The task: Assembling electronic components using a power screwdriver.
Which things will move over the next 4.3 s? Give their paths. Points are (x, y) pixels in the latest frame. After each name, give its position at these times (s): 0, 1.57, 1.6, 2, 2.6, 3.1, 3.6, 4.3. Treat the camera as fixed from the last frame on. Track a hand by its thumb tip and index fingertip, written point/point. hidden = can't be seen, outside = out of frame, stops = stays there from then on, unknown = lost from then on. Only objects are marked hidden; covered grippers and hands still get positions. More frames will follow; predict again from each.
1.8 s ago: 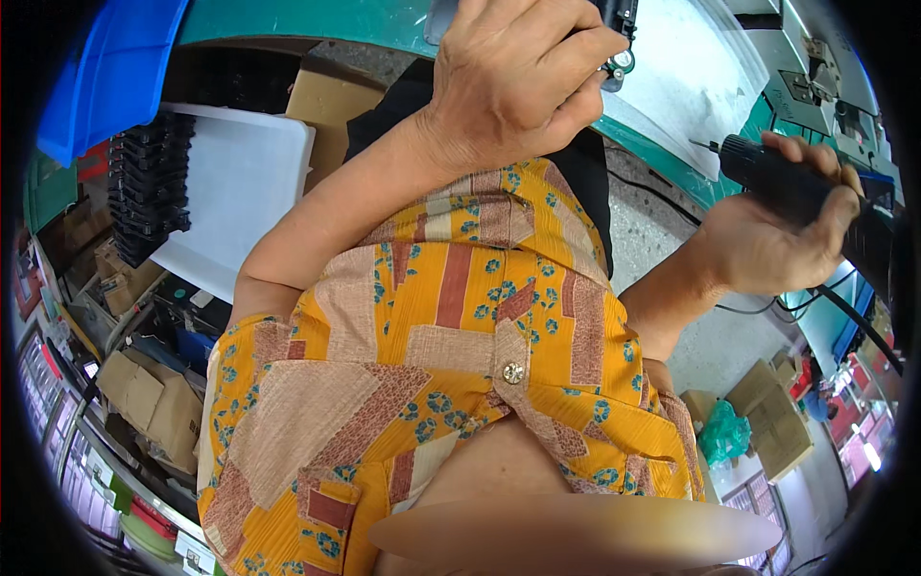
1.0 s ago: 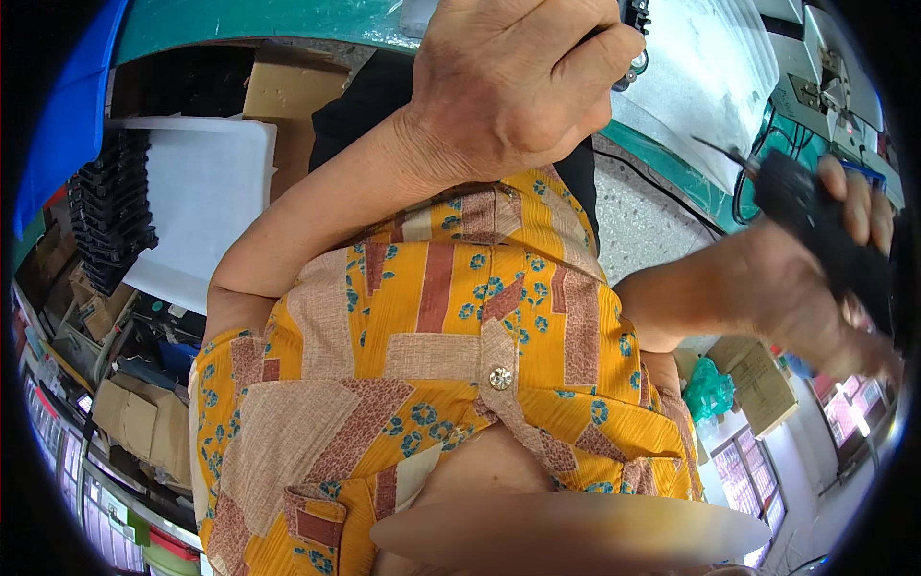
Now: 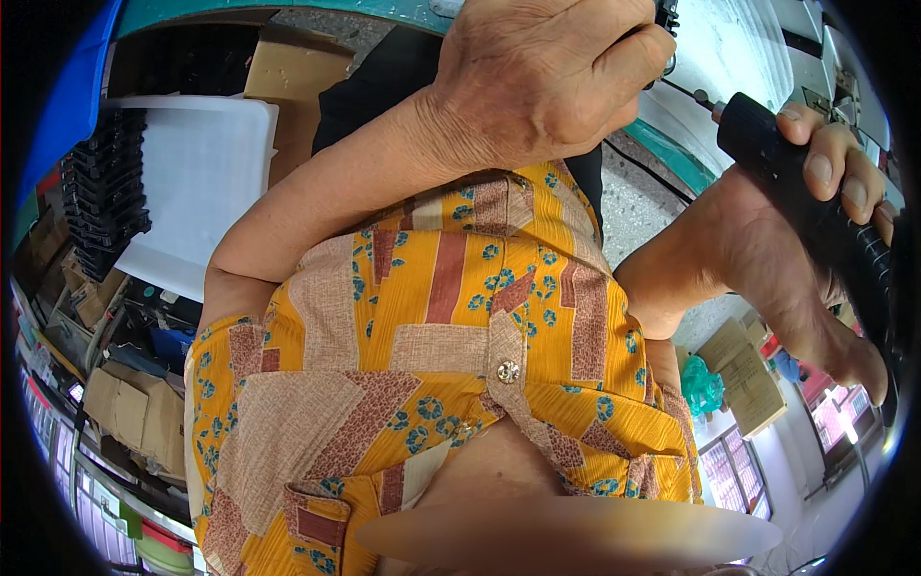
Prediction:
black electric screwdriver: (820, 209) (826, 204) (826, 207) (828, 220) (828, 245) (828, 239) (839, 254) (832, 263)
left hand: (639, 52)/(668, 31) (626, 43)/(656, 22) (620, 40)/(651, 19) (640, 55)/(670, 33) (648, 63)/(674, 37) (641, 59)/(667, 29) (634, 47)/(673, 30) (633, 47)/(660, 32)
right hand: (836, 419)/(884, 247) (851, 407)/(892, 226) (851, 406)/(892, 227) (828, 438)/(889, 231) (834, 444)/(888, 282) (839, 436)/(893, 271) unknown

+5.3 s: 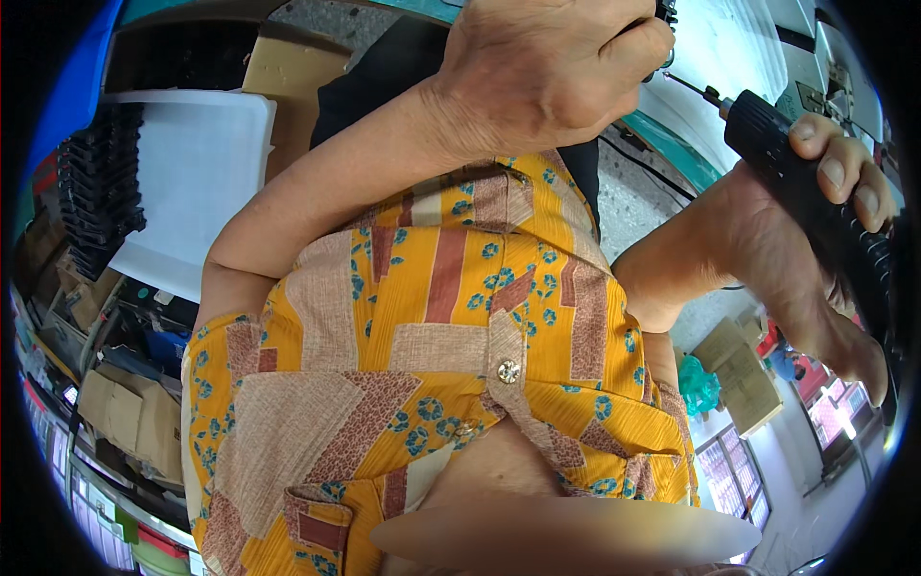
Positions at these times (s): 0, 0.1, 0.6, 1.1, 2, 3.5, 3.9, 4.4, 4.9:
black electric screwdriver: (823, 213) (824, 209) (824, 205) (820, 217) (841, 272) (801, 286) (810, 270) (816, 263) (819, 268)
left hand: (633, 43)/(664, 23) (621, 37)/(648, 17) (632, 39)/(653, 20) (638, 45)/(655, 21) (678, 65)/(690, 55) (567, 25)/outside outside outside unknown
right hand: (845, 406)/(878, 222) (842, 408)/(875, 212) (843, 391)/(874, 206) (822, 417)/(872, 245) (814, 439)/(893, 276) (797, 417)/(845, 308) (810, 401)/(851, 278) (814, 405)/(857, 267) (818, 382)/(849, 250)

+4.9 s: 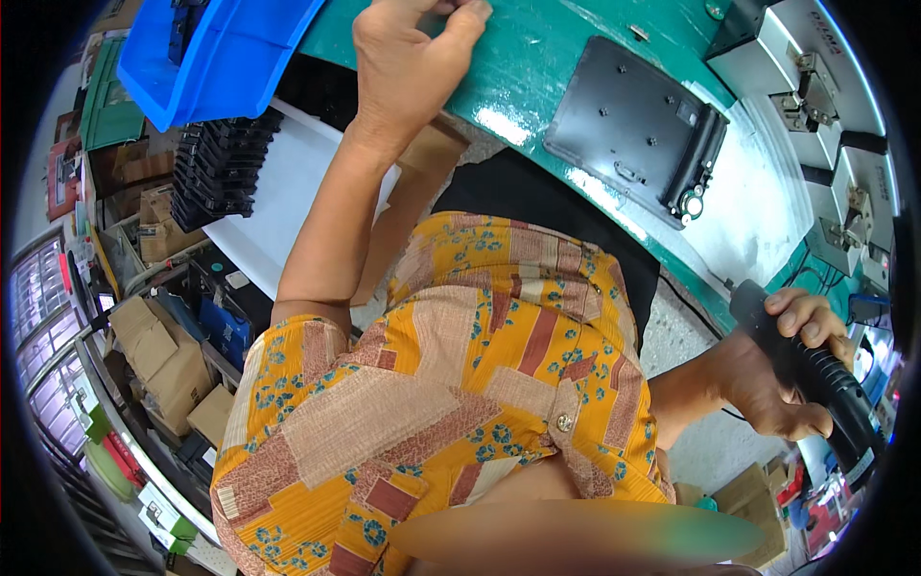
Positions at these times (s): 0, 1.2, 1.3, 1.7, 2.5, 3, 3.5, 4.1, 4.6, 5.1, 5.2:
black electric screwdriver: (809, 367) (804, 366) (803, 353) (794, 345) (791, 345) (790, 342) (788, 342) (790, 344) stops
small copper contact strip: hidden (660, 71) (656, 109) (636, 166) (639, 169) (640, 172) (641, 165) (660, 150) (687, 131) (690, 109) (673, 109)
left hand: (478, 11)/outside (638, 59)/(638, 57) (633, 99)/(634, 99) (616, 156)/(613, 153) (613, 154)/(614, 158) (619, 150)/(622, 157) (635, 152)/(623, 152) (641, 147)/(628, 152) (669, 127)/(679, 115) (661, 120)/(688, 118) (654, 105)/(669, 100)
right hand: (802, 466)/(835, 348) (791, 462)/(831, 341) (795, 462)/(836, 337) (808, 449)/(828, 338) (805, 458)/(832, 335) (808, 451)/(831, 331) (805, 455)/(830, 334) (797, 453)/(827, 334) (797, 443)/(823, 334) (794, 436)/(824, 324) (801, 424)/(821, 324)

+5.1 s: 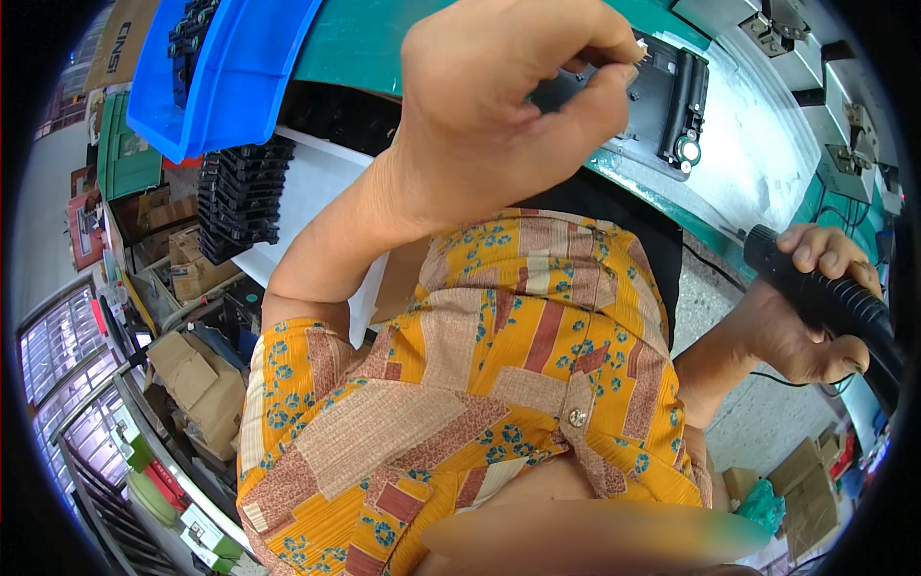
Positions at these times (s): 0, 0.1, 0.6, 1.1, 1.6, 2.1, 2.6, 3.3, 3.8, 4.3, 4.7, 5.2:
black electric screwdriver: (830, 298) (828, 298) (835, 307) (838, 303) (827, 297) (821, 289) (818, 290) (820, 293) (824, 293) (834, 280) (846, 313) (858, 355)
small copper contact strip: (639, 48) (626, 56) (523, 24) (514, 33) (586, 82) (624, 130) (622, 134) (616, 141) (618, 139) (626, 147) stops
left hand: (615, 70)/(637, 56) (608, 57)/(619, 46) (506, 40)/(500, 39) (503, 24)/(501, 13) (565, 83)/(556, 79) (608, 119)/(593, 118) (600, 124)/(589, 124) (586, 136)/(575, 130) (614, 138)/(615, 130) (616, 141)/(602, 142) (616, 142)/(602, 144) (616, 141)/(617, 133)
right hand: (837, 408)/(856, 272) (843, 393)/(853, 272) (842, 404)/(856, 277) (840, 403)/(857, 278) (854, 400)/(858, 272) (855, 390)/(858, 267) (872, 372)/(872, 265) (859, 388)/(864, 264) (859, 415)/(872, 285) (868, 410)/(867, 245) (869, 435)/(882, 299) unknown

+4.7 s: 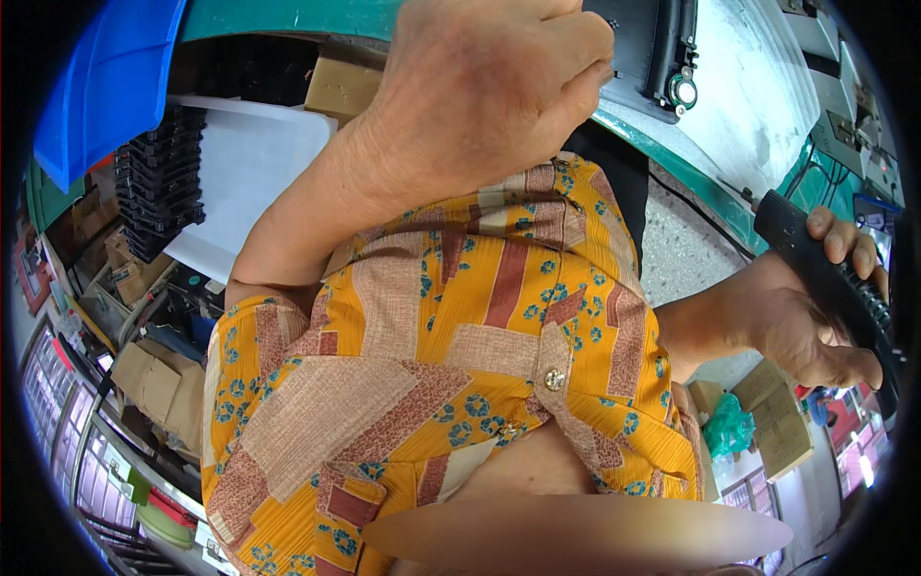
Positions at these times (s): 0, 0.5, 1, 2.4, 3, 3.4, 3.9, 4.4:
black electric screwdriver: (838, 281) (851, 331) (894, 331) hidden hidden (891, 285) (831, 180) (831, 161)
left hand: (593, 61)/(576, 62) (592, 59)/(594, 50) (573, 66)/(580, 57) (565, 66)/(572, 56) (575, 68)/(582, 58) (577, 55)/(584, 50) (601, 57)/(594, 48) (611, 60)/(599, 59)
right hand: (855, 414)/(875, 278) (839, 458)/(888, 327) unknown

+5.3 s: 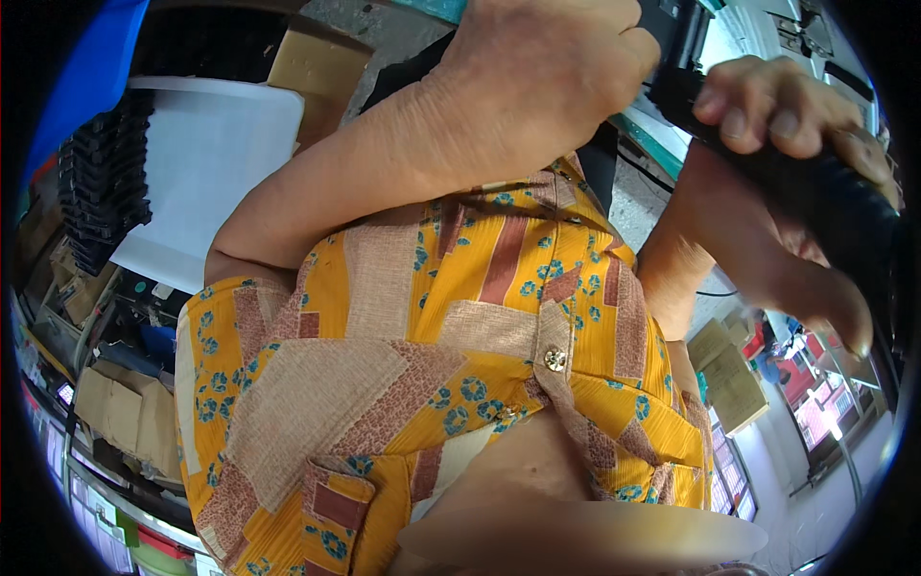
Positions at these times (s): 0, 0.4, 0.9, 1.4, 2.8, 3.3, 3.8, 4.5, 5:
black electric screwdriver: (799, 180) (815, 220) (794, 226) (810, 294) (870, 248) (811, 236) (802, 207) (811, 230) (836, 285)
black plastic base plate with hinge: (665, 29) (640, 20) outside (683, 53) (689, 72) (698, 79) (703, 87) (722, 101) (726, 99)
small copper contact strip: hidden (617, 55) (606, 23) (673, 97) (679, 128) (705, 119) stops
left hand: (617, 73)/(611, 66) (602, 53)/(603, 38) (573, 11)/(580, 5) (650, 85)/(662, 85) (644, 122)/(667, 118) (657, 95)/(693, 81) (648, 99)/(672, 87) (668, 115)/(685, 105) (679, 124)/(680, 120)
right hand: (825, 385)/(859, 167) (827, 355)/(868, 252) (799, 266)/(815, 197) (795, 360)/(827, 275) unknown

